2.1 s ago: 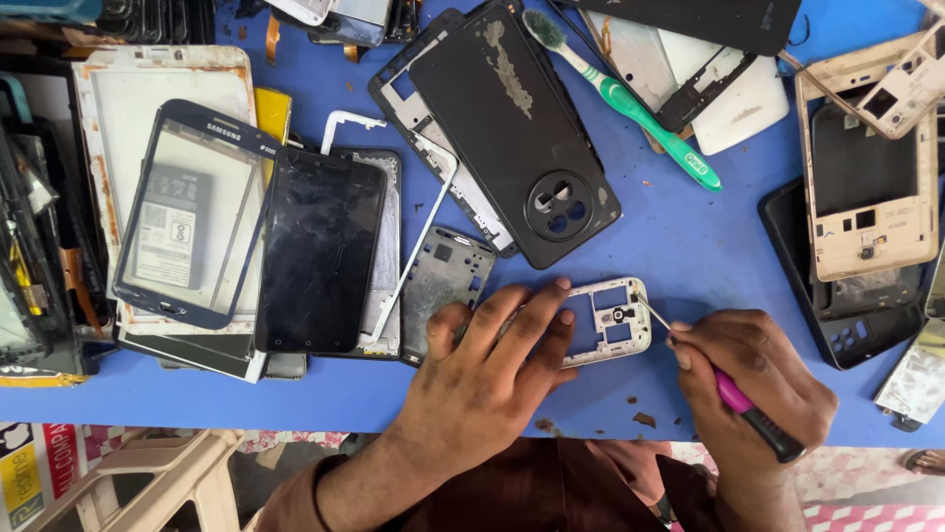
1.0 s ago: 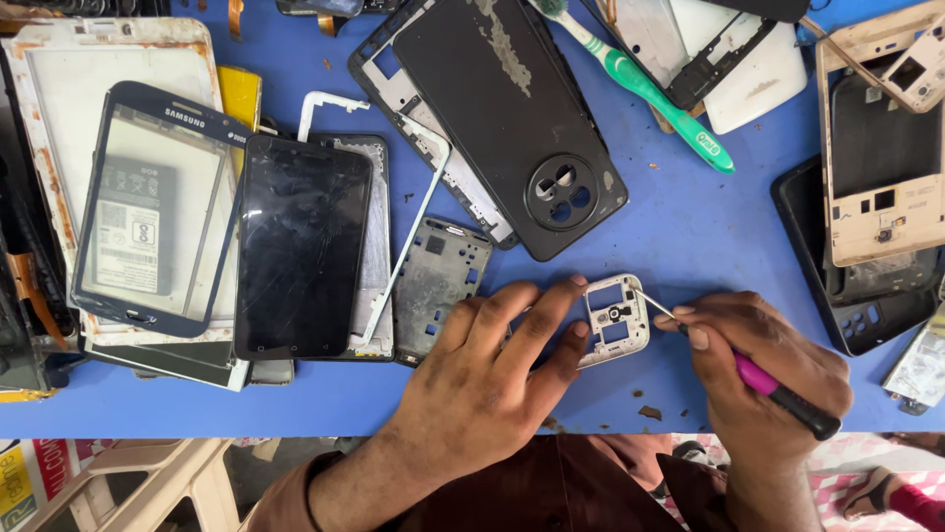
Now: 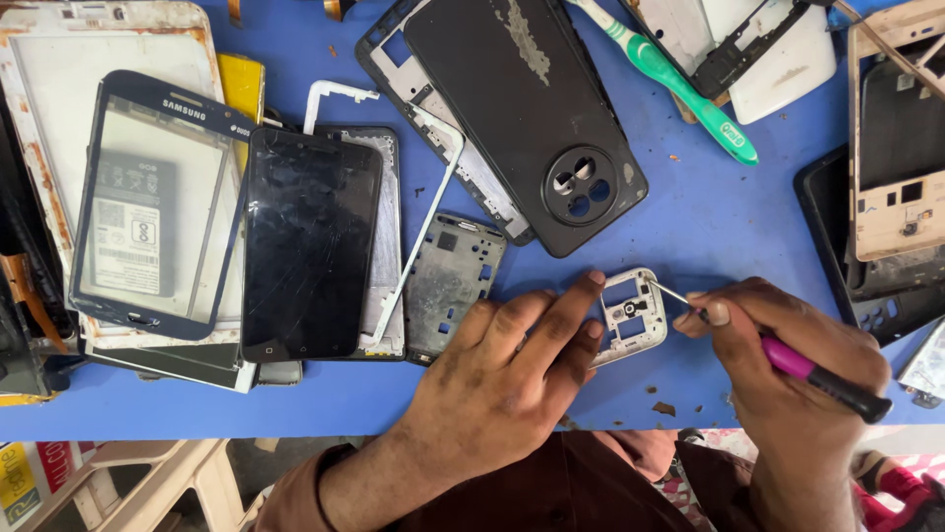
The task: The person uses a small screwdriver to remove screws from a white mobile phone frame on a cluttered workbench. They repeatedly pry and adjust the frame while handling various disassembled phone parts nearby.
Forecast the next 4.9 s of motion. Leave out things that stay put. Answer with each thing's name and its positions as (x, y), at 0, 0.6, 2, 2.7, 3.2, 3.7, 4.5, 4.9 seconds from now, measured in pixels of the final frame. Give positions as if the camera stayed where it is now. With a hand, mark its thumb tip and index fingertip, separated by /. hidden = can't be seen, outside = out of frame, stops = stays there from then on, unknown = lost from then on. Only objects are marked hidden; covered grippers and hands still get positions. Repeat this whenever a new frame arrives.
white phone frame: (594, 328) (602, 334) (641, 369) (565, 394) (565, 382) (559, 379) stops
pink and black screwdriver: (778, 355) (778, 432) (806, 383) (711, 408) (765, 440) (667, 446) (679, 448) (672, 457)
left hand: (593, 357)/(576, 334) (606, 394)/(585, 335) (608, 391)/(631, 379) (563, 422)/(539, 418) (575, 428)/(564, 384) (561, 398)/(561, 364) (552, 385)/(560, 348) (565, 382)/(565, 359)
right hand: (710, 301)/(712, 301) (699, 384)/(727, 367) (783, 382)/(775, 338) (642, 389)/(650, 375) (669, 386)/(682, 359) (605, 406)/(618, 391) (621, 403)/(640, 392) (608, 412)/(633, 402)

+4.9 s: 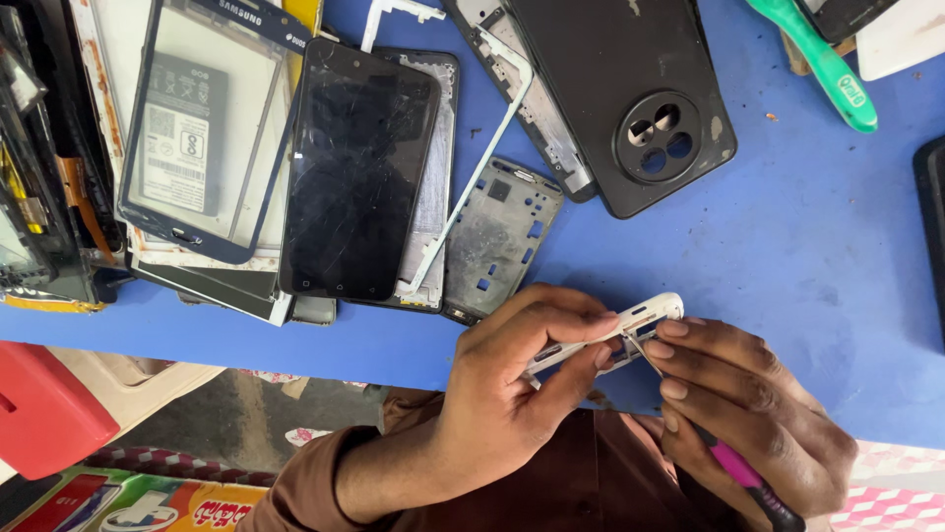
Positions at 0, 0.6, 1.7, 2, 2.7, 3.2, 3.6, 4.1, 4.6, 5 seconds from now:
white phone frame: (602, 340) (610, 344) (630, 350) (624, 351) (616, 352) (624, 360) (629, 358) (630, 350) (673, 357) (746, 334)
pink and black screwdriver: (721, 448) (713, 461) (755, 450) (750, 449) (759, 440) (778, 441) (786, 451) (779, 454) (857, 401) (934, 371)
left hand: (606, 350)/(610, 324) (610, 358)/(621, 315) (624, 354)/(658, 306) (630, 344)/(646, 305) (606, 350)/(634, 306) (637, 359)/(632, 321) (641, 355)/(636, 317) (642, 354)/(635, 317) (661, 338)/(668, 325) (693, 312)/(712, 261)
right hand: (649, 390)/(682, 382) (636, 396)/(677, 388) (696, 367)/(725, 374) (693, 365)/(716, 370) (695, 347)/(702, 363) (709, 360)/(735, 373) (715, 368)/(736, 378) (709, 372)/(734, 383) (845, 367)/(802, 359) (855, 336)/(918, 339)

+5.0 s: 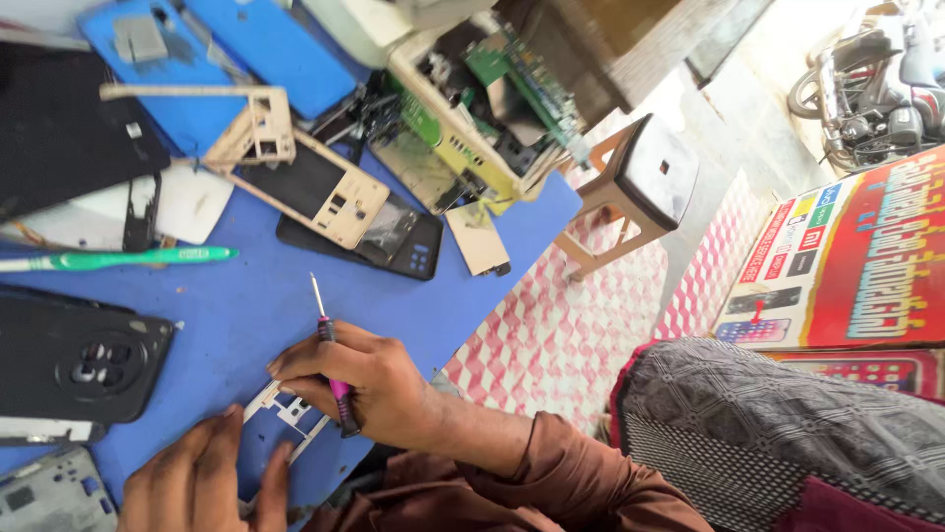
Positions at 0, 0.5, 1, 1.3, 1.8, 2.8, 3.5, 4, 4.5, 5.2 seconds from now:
white phone frame: (269, 439) (225, 443) (217, 430) (212, 432) (242, 431) hidden hidden (239, 461) (198, 471) (219, 461)
pink and black screwdriver: (334, 362) (288, 357) (279, 352) (276, 350) (308, 337) hidden (433, 386) (347, 407) (342, 393) (314, 420)
left hand: (274, 443)/(231, 418) (247, 456)/(190, 428) (239, 448)/(187, 423) (239, 446)/(188, 419) (257, 446)/(207, 415) unknown
right hand: (283, 392)/(286, 372) (271, 389)/(245, 368) (267, 370)/(228, 358) (273, 375)/(230, 360) (260, 373)/(255, 350) (408, 389)/(404, 373) (421, 433)/(411, 408) (362, 405)/(311, 384) (312, 402)/(314, 377) (283, 419)/(275, 404)

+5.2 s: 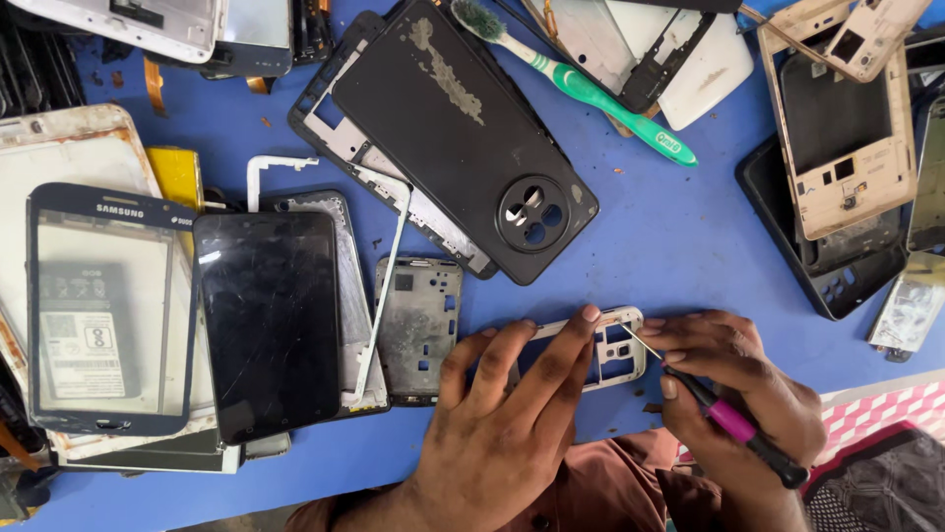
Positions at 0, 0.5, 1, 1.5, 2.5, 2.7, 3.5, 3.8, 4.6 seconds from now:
white phone frame: (576, 352) (572, 351) (575, 353) (580, 354) (574, 353) (578, 352) (614, 366) (559, 369) (602, 366)
pink and black screwdriver: (719, 409) (737, 406) (700, 423) (726, 412) (740, 376) (742, 377) (781, 387) (742, 391) (755, 378)
left hand: (560, 395)/(570, 346) (570, 391)/(572, 343) (573, 407)/(569, 359) (564, 398)/(573, 360) (569, 389)/(575, 362) (567, 391)/(574, 364) (588, 418)/(589, 370) (506, 384)/(501, 353) (573, 413)/(568, 364)
right hand: (658, 362)/(678, 353) (660, 372)/(674, 349) (639, 358)/(654, 355) (667, 355)/(679, 351) (657, 341)/(681, 342) (660, 344)/(682, 343) (697, 370)/(720, 365) (701, 399)/(698, 385) (674, 366)/(684, 354)

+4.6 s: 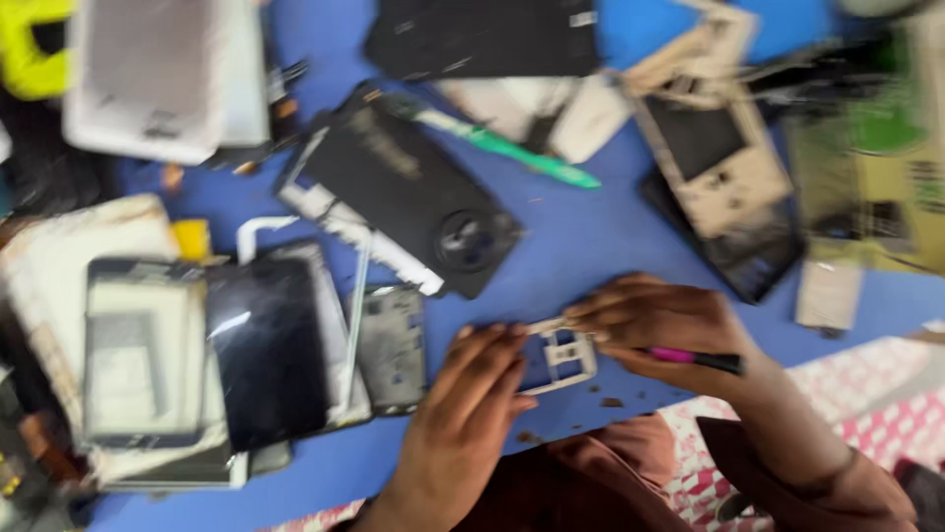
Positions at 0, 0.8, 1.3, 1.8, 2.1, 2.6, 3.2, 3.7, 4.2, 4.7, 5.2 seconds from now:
white phone frame: (539, 359) (495, 344) (496, 344) (501, 344) (510, 347) (516, 363) (496, 355) (494, 367) (493, 351) (494, 352) (492, 343)
pink and black screwdriver: (660, 352) (646, 337) (647, 334) (650, 340) (652, 346) (659, 354) (644, 346) (648, 351) (640, 347) (639, 342) (640, 336)
left hand: (525, 408)/(513, 362) (516, 397)/(506, 366) (515, 397)/(504, 367) (517, 394)/(509, 371) (524, 401)/(512, 368) (526, 408)/(511, 374) (512, 398)/(506, 379) (511, 405)/(503, 383) (512, 392)/(506, 375) stops
right hand: (596, 351)/(598, 338) (580, 336)/(588, 325) (582, 329)/(589, 324) (586, 345)/(590, 332) (585, 347)/(591, 335) (591, 345)/(600, 338) (576, 344)/(585, 335) (579, 342)/(593, 341) (569, 342)/(575, 333) (571, 339)/(584, 334) (572, 343)/(582, 327)

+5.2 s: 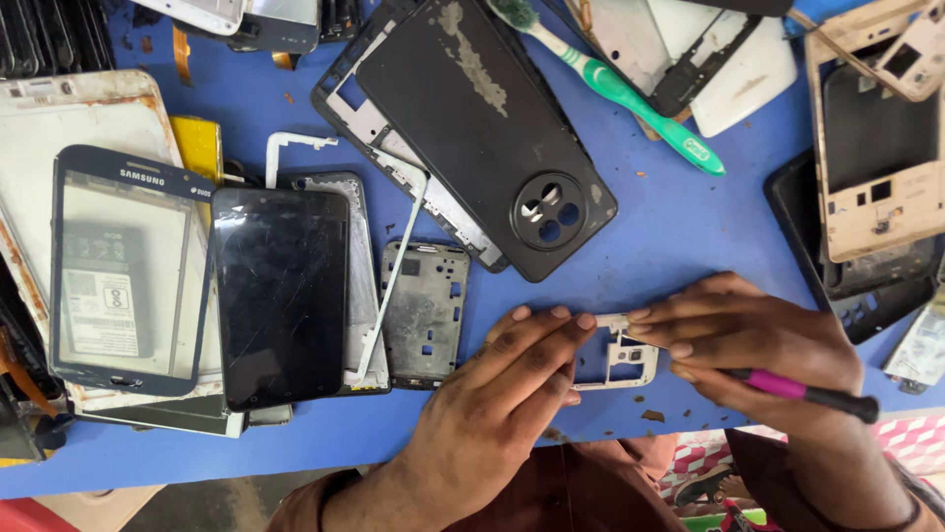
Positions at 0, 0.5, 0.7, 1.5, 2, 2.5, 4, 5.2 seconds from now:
white phone frame: (585, 353) (615, 383) (638, 396) (616, 408) (616, 408) (616, 408) (616, 408) (619, 367)
pink and black screwdriver: (760, 378) (827, 394) (800, 479) outside (797, 406) (856, 421) (795, 446) (727, 448)
left hand: (574, 402)/(565, 377) (591, 430)/(586, 379) (599, 445)/(608, 387) unknown
right hand: (663, 363)/(682, 349) (737, 386)/(746, 356) (730, 487)/(733, 445) outside (738, 407)/(749, 374) (805, 401)/(787, 357) (734, 392)/(761, 374) (674, 359)/(686, 358)

